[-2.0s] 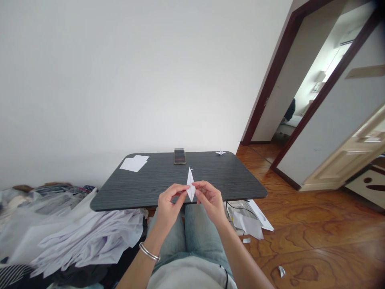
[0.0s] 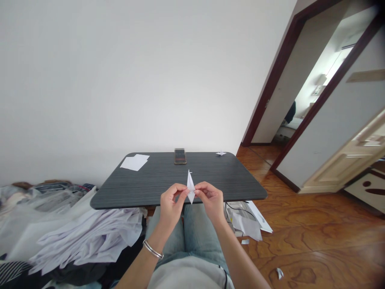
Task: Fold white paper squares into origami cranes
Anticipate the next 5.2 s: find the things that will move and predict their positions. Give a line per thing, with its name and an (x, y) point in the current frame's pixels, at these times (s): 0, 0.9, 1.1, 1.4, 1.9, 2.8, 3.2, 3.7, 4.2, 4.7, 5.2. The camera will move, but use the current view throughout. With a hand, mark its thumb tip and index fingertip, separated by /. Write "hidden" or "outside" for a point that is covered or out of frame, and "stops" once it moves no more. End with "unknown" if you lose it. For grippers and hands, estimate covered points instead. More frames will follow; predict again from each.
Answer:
partly folded white paper crane: (191, 187) (190, 186) (191, 186) (191, 187) (191, 186) (195, 185) (198, 184) stops
left hand: (188, 190)/(189, 194) (188, 188)/(188, 191) (190, 188)/(188, 189) (190, 187)/(187, 186) (190, 187)/(190, 186) (194, 191)/(191, 182) (194, 192)/(195, 187) (194, 192)/(196, 187) (192, 192)/(193, 188) (193, 191)/(197, 188) (194, 192)/(199, 190)
right hand: (194, 190)/(194, 190) (194, 188)/(195, 190) (195, 187)/(197, 191) (201, 184)/(197, 184) (195, 187)/(195, 190) (197, 186)/(197, 191) (199, 187)/(199, 183) (199, 189)/(201, 183) (201, 187)/(202, 188) stops

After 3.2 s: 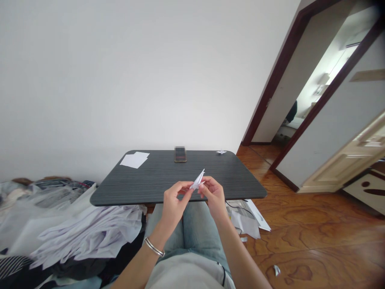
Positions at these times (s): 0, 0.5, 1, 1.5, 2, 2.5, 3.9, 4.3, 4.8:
partly folded white paper crane: (197, 182) (199, 182) (198, 181) (201, 182) (200, 182) (198, 182) (190, 184) (190, 185) (193, 188)
left hand: (193, 190)/(195, 185) (194, 190)/(195, 185) (192, 189)/(192, 185) (193, 189)/(196, 186) (194, 190)/(199, 188) (193, 189)/(194, 189) (193, 185)/(191, 194) (192, 185)/(190, 188) (193, 187)/(189, 186)
right hand: (199, 184)/(199, 181) (198, 187)/(200, 181) (201, 185)/(202, 186) (201, 185)/(202, 186) (201, 185)/(202, 186) (201, 185)/(202, 187) (199, 189)/(191, 192) (193, 191)/(193, 194) (196, 186)/(195, 187)

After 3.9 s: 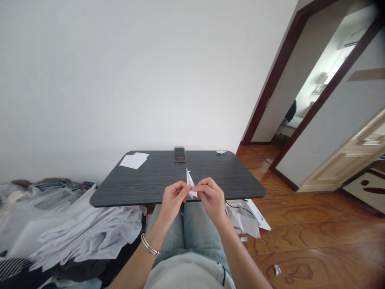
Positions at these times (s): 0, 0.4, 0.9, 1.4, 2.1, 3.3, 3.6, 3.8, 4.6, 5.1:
partly folded white paper crane: (190, 184) (189, 185) (193, 188) (193, 184) (193, 193) (191, 195) (193, 196) (192, 194) (191, 189) (191, 189)
left hand: (192, 185)/(191, 194) (192, 185)/(190, 188) (193, 187)/(189, 186) (194, 189)/(191, 188) (195, 194)/(194, 191) (194, 195)/(193, 191) (195, 195)/(194, 193) (194, 193)/(192, 191) (192, 189)/(188, 185) (191, 188)/(187, 187)
right hand: (199, 189)/(191, 192) (193, 191)/(193, 194) (196, 186)/(195, 187) (193, 188)/(196, 184) (198, 182)/(197, 180) (199, 180)/(197, 183) (198, 179)/(199, 187) (197, 183)/(197, 186) (191, 191)/(193, 190) (190, 189)/(193, 190)

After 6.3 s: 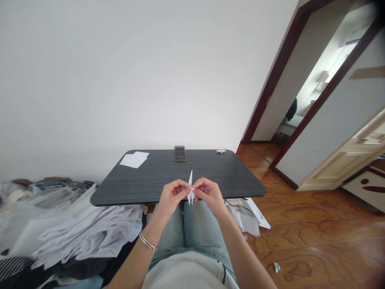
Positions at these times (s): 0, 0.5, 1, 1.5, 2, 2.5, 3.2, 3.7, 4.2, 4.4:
partly folded white paper crane: (191, 189) (191, 190) (192, 190) (192, 191) (192, 191) (192, 192) (190, 190) (189, 186) (188, 180) (190, 176)
left hand: (193, 190)/(191, 189) (193, 191)/(191, 190) (193, 193)/(191, 193) (193, 191)/(191, 191) (193, 190)/(192, 191) (194, 190)/(192, 188) (192, 190)/(187, 187) (191, 190)/(186, 181) (187, 186)/(185, 181) (189, 187)/(189, 182)
right hand: (192, 189)/(194, 189) (192, 190)/(194, 190) (195, 192)/(195, 193) (195, 191)/(195, 190) (194, 189)/(194, 192) (195, 190)/(194, 194) (192, 187)/(193, 193) (191, 189)/(194, 191) (192, 187)/(189, 187) (190, 187)/(188, 183)

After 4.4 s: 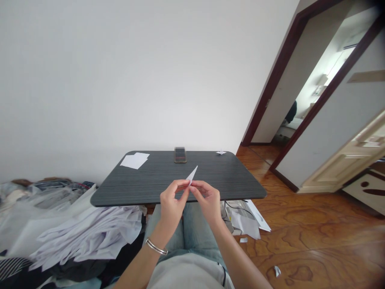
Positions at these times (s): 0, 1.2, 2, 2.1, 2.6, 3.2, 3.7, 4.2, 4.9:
partly folded white paper crane: (191, 177) (192, 189) (193, 195) (193, 195) (193, 192) (190, 189) stops
left hand: (190, 188)/(190, 183) (193, 190)/(191, 189) (191, 191)/(193, 192) (190, 190)/(194, 193) (190, 188)/(188, 188) (190, 186)/(187, 191) (191, 184)/(187, 187) (188, 183)/(187, 189) (186, 194)/(191, 185)
right hand: (191, 188)/(189, 184) (193, 188)/(194, 188) (197, 188)/(197, 190) (197, 186)/(196, 185) (195, 187)/(194, 190) (190, 190)/(191, 195) (189, 194)/(188, 196) (187, 193)/(189, 198) (193, 191)/(196, 197)

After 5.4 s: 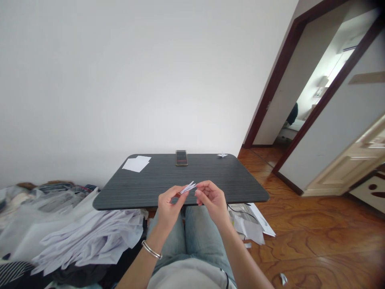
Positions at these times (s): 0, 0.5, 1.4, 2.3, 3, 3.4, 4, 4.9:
partly folded white paper crane: (188, 188) (193, 191) (194, 191) (195, 195) (193, 193) (193, 192) (194, 188) (197, 193)
left hand: (188, 192)/(191, 189) (194, 197)/(196, 198) (193, 197)/(197, 190) (197, 201)/(199, 193) (196, 199)/(196, 189) (195, 196)/(194, 187) (191, 192)/(197, 183) (190, 198)/(195, 200)
right hand: (197, 191)/(197, 189) (198, 189)/(199, 189) (199, 190)/(200, 192) (201, 192)/(201, 192) (203, 192)/(202, 195) (198, 191)/(202, 191) (195, 193)/(193, 191) (199, 196)/(199, 199)

